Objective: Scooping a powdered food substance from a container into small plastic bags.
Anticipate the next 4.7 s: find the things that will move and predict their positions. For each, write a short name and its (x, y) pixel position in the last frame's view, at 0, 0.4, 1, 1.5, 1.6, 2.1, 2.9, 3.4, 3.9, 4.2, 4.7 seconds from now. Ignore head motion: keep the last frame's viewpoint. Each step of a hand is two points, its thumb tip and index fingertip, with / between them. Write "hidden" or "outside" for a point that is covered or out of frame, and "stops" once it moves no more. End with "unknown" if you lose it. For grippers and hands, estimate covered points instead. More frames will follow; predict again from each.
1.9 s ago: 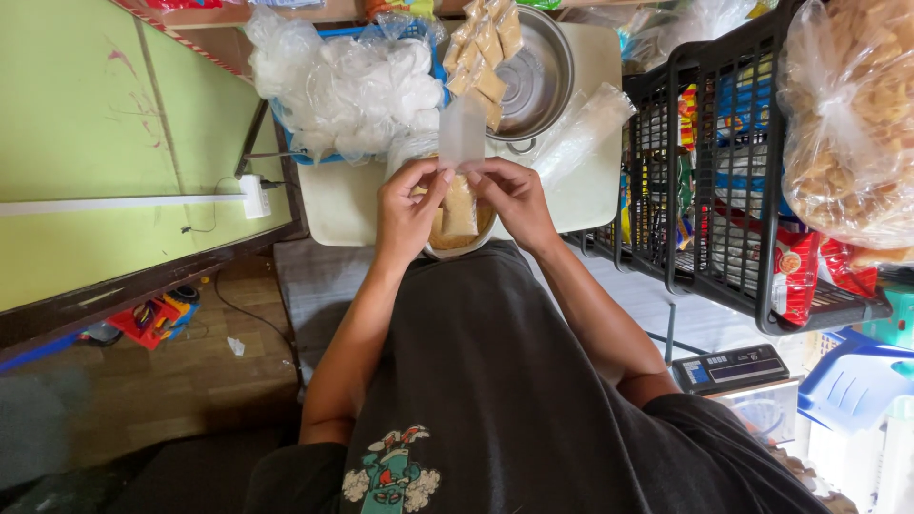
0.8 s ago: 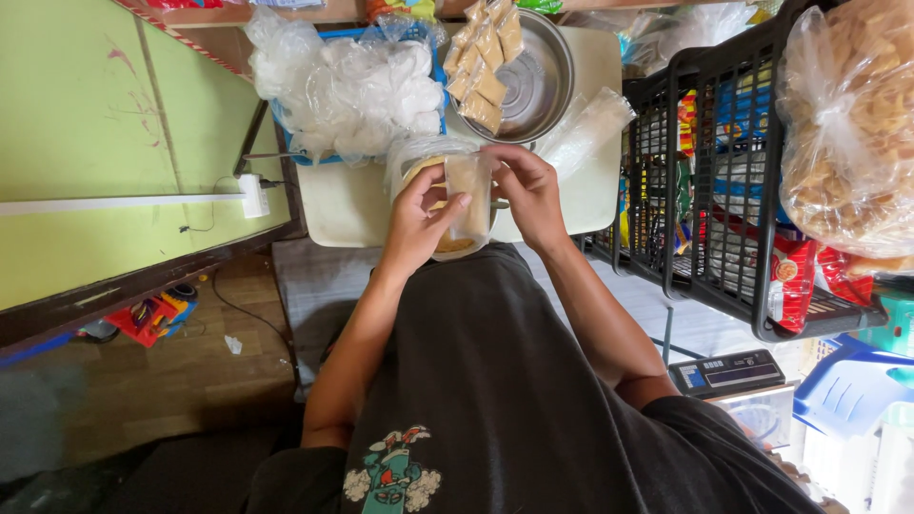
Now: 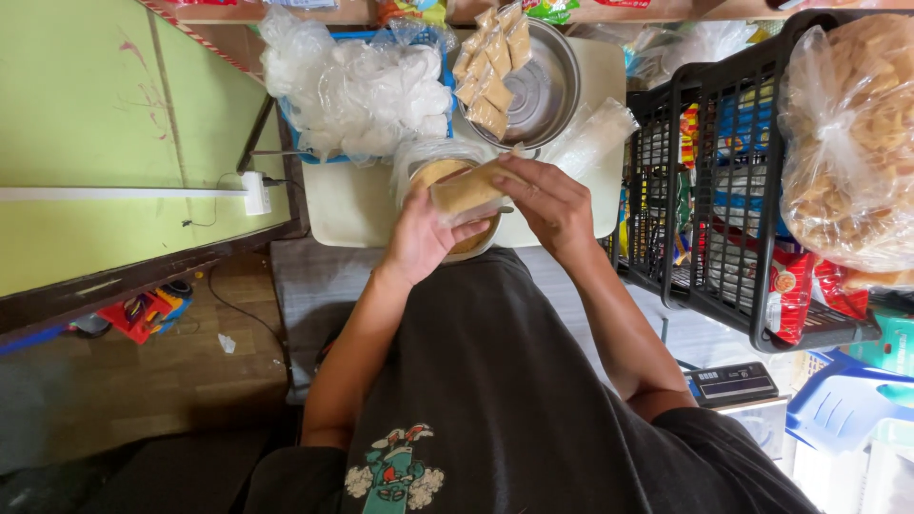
small plastic bag of tan powder: (468, 190) (477, 194) (471, 198) (532, 157) (548, 151) (521, 67) (495, 53) stops
small clear plastic bag: hidden hidden hidden hidden hidden hidden hidden hidden (609, 132) (609, 161) (488, 182)
left hand: (424, 185)/(471, 171) (464, 210)/(468, 177) (462, 201)/(464, 175) (544, 152)/(538, 129) (569, 140)/(565, 122) (555, 54)/(546, 37) (624, 107)/(619, 94) (607, 140)/(595, 122) (597, 142)/(590, 139) (595, 157)/(585, 156) (475, 190)/(427, 164)
right hand: (510, 192)/(498, 171) (501, 203)/(510, 136) (482, 190)/(483, 166) (586, 136)/(585, 110) (601, 129)/(595, 113) (656, 117)/(648, 108) (663, 137)/(650, 148) (664, 158)/(658, 156) (660, 175)/(651, 176) (627, 189)/(616, 179) (519, 168)/(522, 195)

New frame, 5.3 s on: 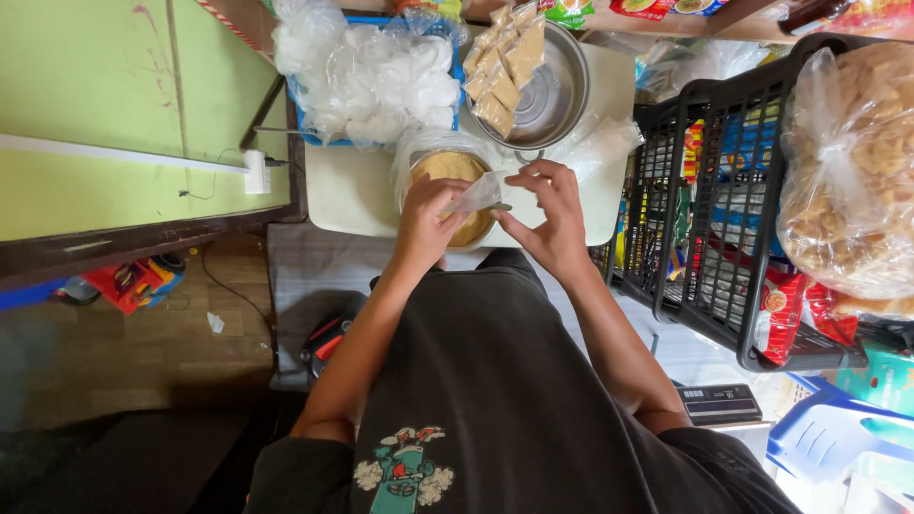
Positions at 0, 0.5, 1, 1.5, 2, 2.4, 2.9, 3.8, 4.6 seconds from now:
small clear plastic bag: (474, 196) (466, 194) (447, 190) (445, 194) (425, 188) (416, 185) (416, 190) (433, 199) (438, 199)
metal spoon: (497, 207) (497, 207) (497, 207) (497, 207) (497, 207) (482, 195) (467, 157) (493, 186) (490, 186)
left hand: (464, 213)/(466, 195) (439, 204)/(446, 186) (469, 207)/(442, 161) (453, 206)/(447, 174) (426, 199)/(416, 177) (417, 192)/(407, 174) (420, 198)/(410, 180) (429, 204)/(423, 191) (437, 203)/(433, 185)
right hand: (498, 213)/(512, 181) (495, 204)/(501, 200) (463, 187)/(466, 177) (465, 208)/(467, 179) (506, 192)/(521, 178) (491, 194)/(491, 192) (475, 163)/(473, 152) (525, 173)/(515, 178) (524, 172)/(512, 178)

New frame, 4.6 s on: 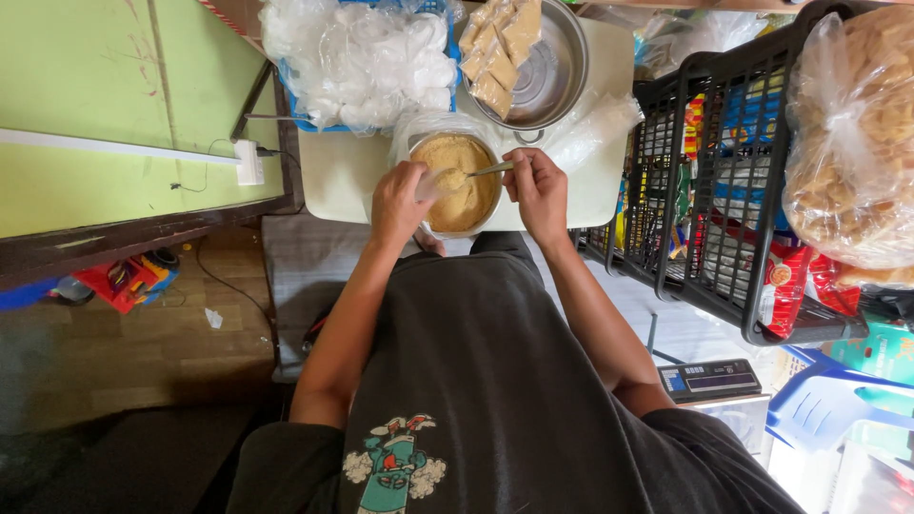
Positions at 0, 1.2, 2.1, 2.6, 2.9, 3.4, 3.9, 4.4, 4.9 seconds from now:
metal spoon: (483, 171) (484, 180) (489, 180) (501, 173) (485, 173) (455, 186) (489, 163) (482, 173) (484, 182)
right hand: (517, 153)/(505, 160) (504, 172)/(498, 174) (522, 167)/(509, 172) (551, 154)/(533, 163) (523, 156)/(509, 163) (471, 188)/(467, 179) (536, 164)/(521, 165) (496, 166)/(496, 164) (508, 167)/(500, 173)

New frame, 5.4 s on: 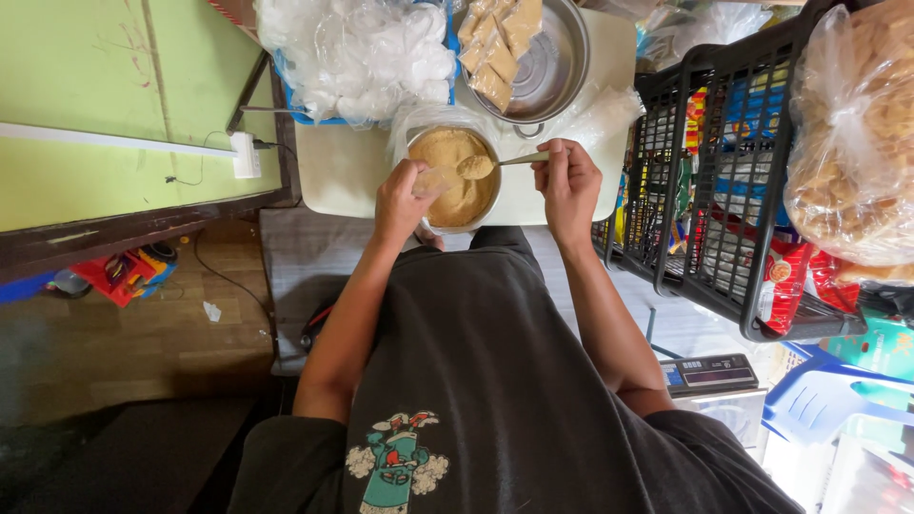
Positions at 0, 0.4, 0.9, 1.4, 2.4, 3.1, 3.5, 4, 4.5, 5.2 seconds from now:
metal spoon: (506, 163) (465, 175) (496, 159) (491, 183) (494, 165) (484, 169) (476, 169) (484, 174) (492, 162) (487, 162)
right hand: (558, 143)/(540, 150) (490, 168)/(485, 166) (545, 154)/(532, 156) (502, 173)/(502, 174) (543, 146)/(527, 153) (526, 166)/(517, 167) (492, 158)/(487, 165) (515, 159)/(501, 166) (540, 143)/(523, 151) (541, 152)/(526, 155)

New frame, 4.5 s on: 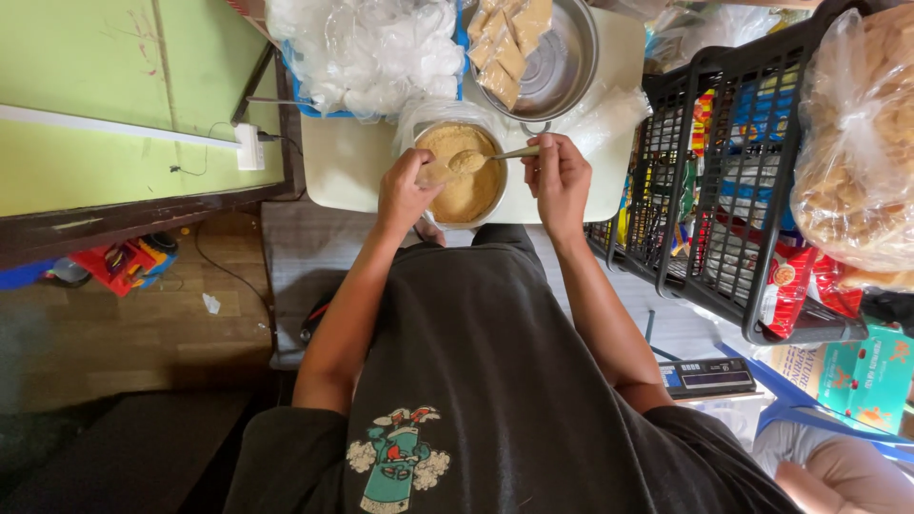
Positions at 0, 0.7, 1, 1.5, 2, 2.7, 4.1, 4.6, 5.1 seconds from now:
metal spoon: (498, 156) (494, 155) (495, 147) (468, 169) (510, 159) (461, 172) (484, 178) (513, 155) (473, 163)
right hand: (547, 137)/(530, 145) (548, 147)/(533, 149) (532, 138)/(518, 141) (481, 158)/(473, 163) (562, 144)/(543, 151) (482, 168)/(477, 161) (511, 164)/(500, 171) (571, 136)/(552, 145) (497, 155)/(493, 152)

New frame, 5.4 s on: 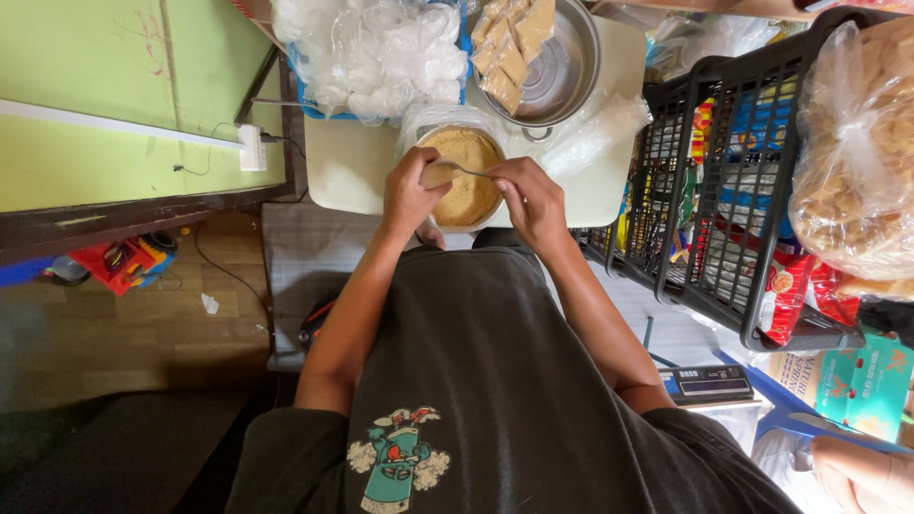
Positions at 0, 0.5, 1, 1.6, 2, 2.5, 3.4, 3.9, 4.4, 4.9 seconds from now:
small clear plastic bag: (438, 174) (438, 169) (435, 175) (439, 176) (440, 175) (441, 177) (401, 162) (403, 153) (449, 146) (465, 167)
metal spoon: (466, 170) (499, 145) (501, 151) (495, 188) (513, 167) (490, 164) (490, 177) (483, 173) hidden hidden
left hand: (449, 179)/(436, 156) (443, 178)/(432, 157) (445, 181)/(433, 161) (447, 183)/(436, 162) (449, 183)/(436, 162) (450, 182)/(439, 161) (416, 148)/(406, 141) (405, 143)/(432, 131) (459, 154)/(442, 113) (456, 150)/(454, 128)
right hand: (499, 177)/(495, 172) (532, 147)/(522, 143) (505, 153)/(505, 150) (520, 172)/(510, 180) (557, 152)/(539, 158) (528, 149)/(514, 152) (505, 168)/(506, 166) (475, 170)/(476, 150) (459, 160)/(454, 147) (480, 149)/(475, 146)

